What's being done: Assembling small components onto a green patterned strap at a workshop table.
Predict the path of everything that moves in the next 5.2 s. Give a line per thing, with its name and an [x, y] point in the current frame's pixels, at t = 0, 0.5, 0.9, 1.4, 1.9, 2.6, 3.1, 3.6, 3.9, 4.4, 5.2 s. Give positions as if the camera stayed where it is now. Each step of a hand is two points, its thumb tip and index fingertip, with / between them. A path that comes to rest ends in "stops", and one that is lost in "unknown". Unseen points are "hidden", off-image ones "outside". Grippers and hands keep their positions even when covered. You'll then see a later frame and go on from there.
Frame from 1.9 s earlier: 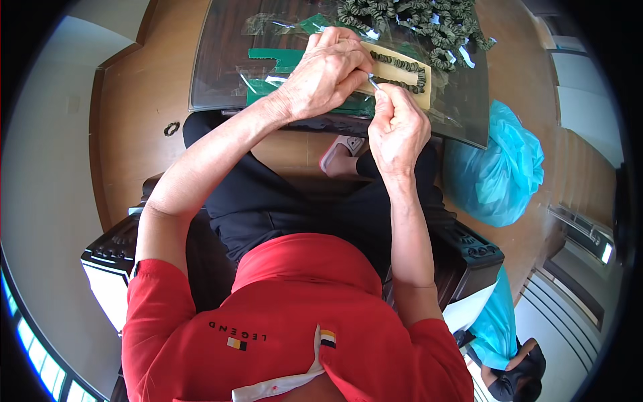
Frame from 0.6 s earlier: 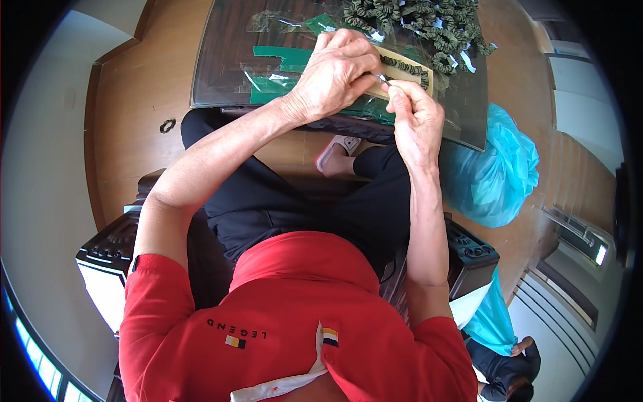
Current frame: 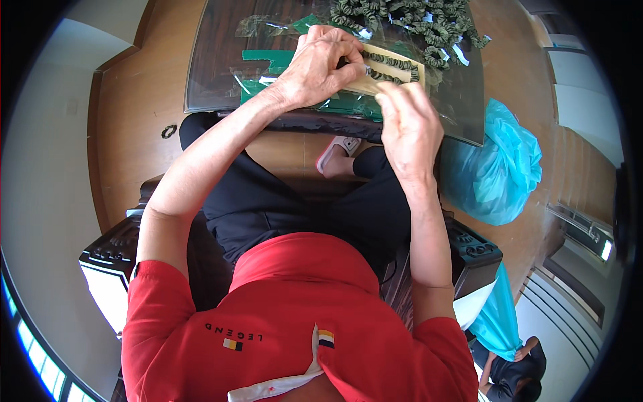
olive green patterned scrunchie: [384, 66] [433, 89] [420, 83] [422, 78] [424, 81] [428, 76] [426, 76] [425, 76] [430, 76] [442, 80] [436, 78]
small metal tweezers: [250, 62] [466, 73] [464, 67] [464, 67] [464, 67] [464, 67] [464, 67] [464, 67] [464, 67] [478, 69] [499, 72]
left hand: [354, 72]/[354, 68] [397, 87]/[403, 80] [402, 88]/[406, 87] [402, 81]/[398, 85] [406, 81]/[405, 81] [413, 90]/[422, 84] [414, 93]/[422, 81] [412, 88]/[412, 87] [411, 84]/[412, 85] [420, 85]/[420, 83] [411, 82]/[413, 78]
right hand: [393, 95]/[393, 84] [473, 75]/[473, 69] [421, 97]/[423, 91] [425, 99]/[426, 94] [426, 93]/[425, 94] [426, 95]/[426, 100] [426, 96]/[425, 97] [426, 98]/[424, 89] [431, 96]/[431, 91] [462, 83]/[464, 79] [498, 84]/[492, 71]

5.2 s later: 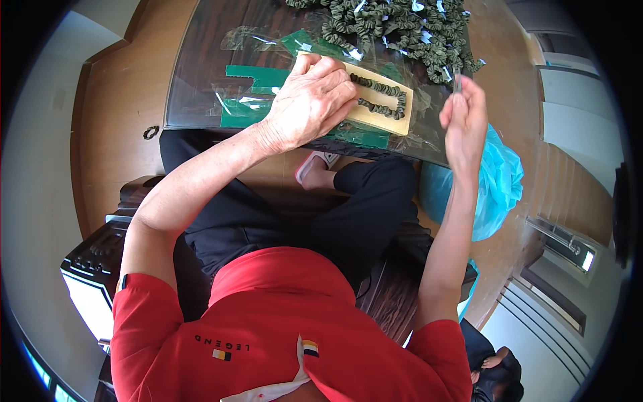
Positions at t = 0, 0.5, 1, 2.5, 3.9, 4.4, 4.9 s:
olive green patterned scrunchie: [376, 94] [378, 102] [374, 103] [375, 101] [354, 95] [351, 94] [349, 91]
small metal tweezers: [457, 85] [366, 130] [357, 122] [337, 117] [357, 90] [353, 88] [353, 84]
left hand: [349, 100]/[350, 96] [351, 108]/[350, 101] [347, 107]/[347, 102] [336, 111]/[341, 102] [333, 102]/[340, 94] [333, 102]/[337, 92] [341, 103]/[341, 89]
right hand: [453, 98]/[447, 84] [366, 139]/[366, 133] [359, 132]/[358, 127] [343, 125]/[342, 123] [368, 91]/[365, 84] [365, 88]/[361, 82] [362, 88]/[364, 87]

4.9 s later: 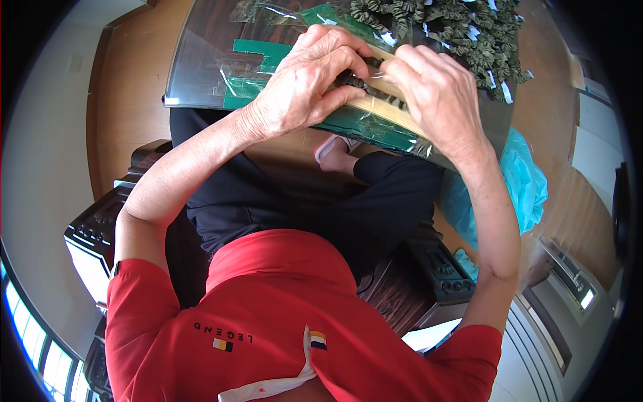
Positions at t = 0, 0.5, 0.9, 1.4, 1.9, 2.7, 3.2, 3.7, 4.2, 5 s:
olive green patterned scrunchie: [374, 82] [383, 79] [382, 78] [402, 86] [408, 90] [402, 87] [410, 96] [400, 93] [397, 82] [375, 75]
small metal tweezers: [380, 75] [382, 95] [380, 92] [379, 119] [377, 102] [392, 113] [382, 118] [378, 116] [378, 103] [378, 88]
left hand: [363, 97]/[364, 80] [349, 66]/[363, 57] [352, 97]/[367, 74] [357, 75]/[366, 72] [362, 73]/[369, 72] [360, 82]/[368, 75] [366, 95]/[374, 86] [356, 132]/[354, 122] [358, 98]/[362, 92] [351, 107]/[352, 103]
right hand: [391, 81]/[393, 80] [397, 102]/[402, 93] [395, 99]/[398, 97] [381, 126]/[385, 121] [375, 113]/[379, 108] [395, 126]/[390, 118] [391, 131]/[388, 123] [388, 129]/[386, 123] [395, 112]/[396, 116] [395, 97]/[392, 95]

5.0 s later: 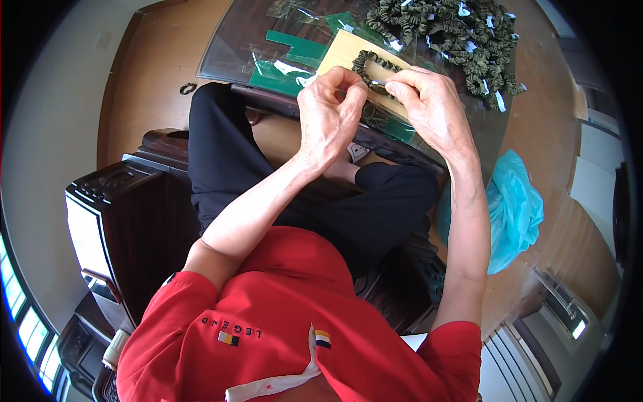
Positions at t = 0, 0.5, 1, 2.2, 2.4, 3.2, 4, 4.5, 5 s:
olive green patterned scrunchie: [380, 73] [381, 71] [384, 70] [403, 81] [408, 85] [409, 84] [403, 86] [409, 86] [409, 86]
small metal tweezers: [382, 84] [383, 91] [385, 89] [397, 102] [386, 102] [381, 92] [391, 106] [397, 106] [393, 99]
left hand: [359, 97]/[360, 95] [359, 90]/[362, 88] [367, 97]/[365, 96] [370, 79]/[375, 75] [369, 83]/[374, 79] [367, 81]/[375, 80] [369, 86]/[376, 81] [369, 86]/[380, 82] unknown
right hand: [395, 92]/[393, 91] [397, 92]/[399, 93] [395, 94]/[394, 97] [407, 111]/[405, 104] [390, 116]/[389, 111] [389, 105]/[388, 101] [400, 119]/[396, 116] [401, 117]/[399, 113] [397, 109]/[396, 105]

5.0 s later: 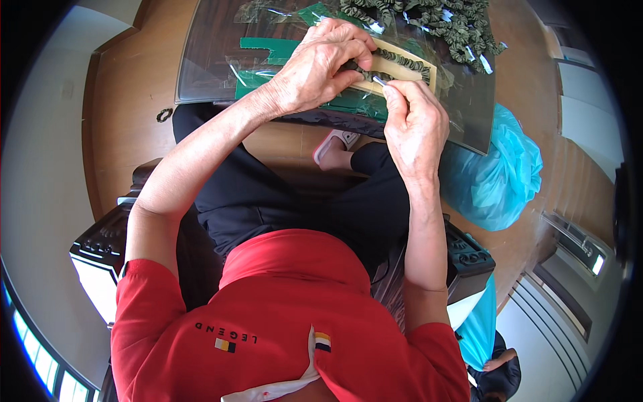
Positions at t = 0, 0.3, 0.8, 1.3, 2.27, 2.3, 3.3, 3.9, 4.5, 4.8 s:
small metal tweezers: [381, 82] [375, 83] [384, 75] [385, 72] [385, 72] [387, 73] [367, 58] [380, 67] [384, 79] [379, 73]
right hand: [387, 92]/[384, 89] [386, 93]/[385, 90] [383, 89]/[379, 87] [398, 88]/[394, 88] [391, 86]/[389, 81] [391, 87]/[390, 82] [375, 74]/[374, 67] [388, 81]/[388, 74] [392, 94]/[389, 88] [385, 87]/[383, 84]

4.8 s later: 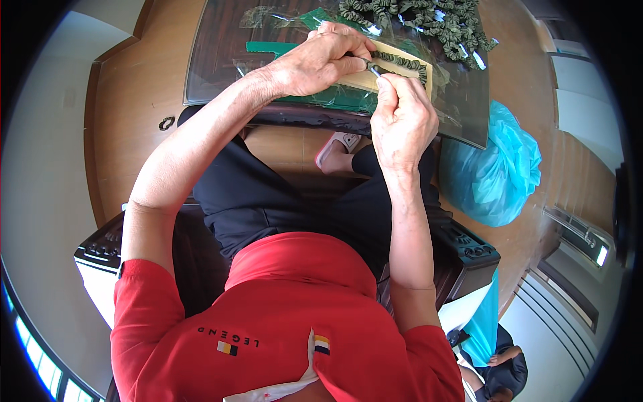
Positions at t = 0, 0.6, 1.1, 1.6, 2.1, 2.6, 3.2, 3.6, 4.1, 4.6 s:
olive green patterned scrunchie: [392, 63] [392, 61] [390, 64] [391, 63] [391, 62] [389, 63] [406, 67] [388, 63] stops
small metal tweezers: [377, 72] [374, 68] [375, 74] [377, 73] [375, 72] [370, 81] [392, 83] [385, 81] [377, 78] [375, 75]
left hand: [358, 65]/[362, 67] [359, 65]/[360, 66] [355, 65]/[360, 66] [360, 66]/[366, 66] [358, 66]/[366, 64] [357, 63]/[362, 62] [380, 66]/[373, 64] [359, 67]/[353, 63] [373, 75]/[366, 68] [378, 75]/[370, 65]
right hand: [383, 84]/[381, 82] [382, 76]/[379, 74] [383, 89]/[381, 82] [387, 86]/[384, 82] [384, 84]/[381, 79] [381, 89]/[381, 88] [396, 90]/[395, 87] [396, 90]/[395, 89] [386, 91]/[386, 83] [382, 87]/[381, 84]

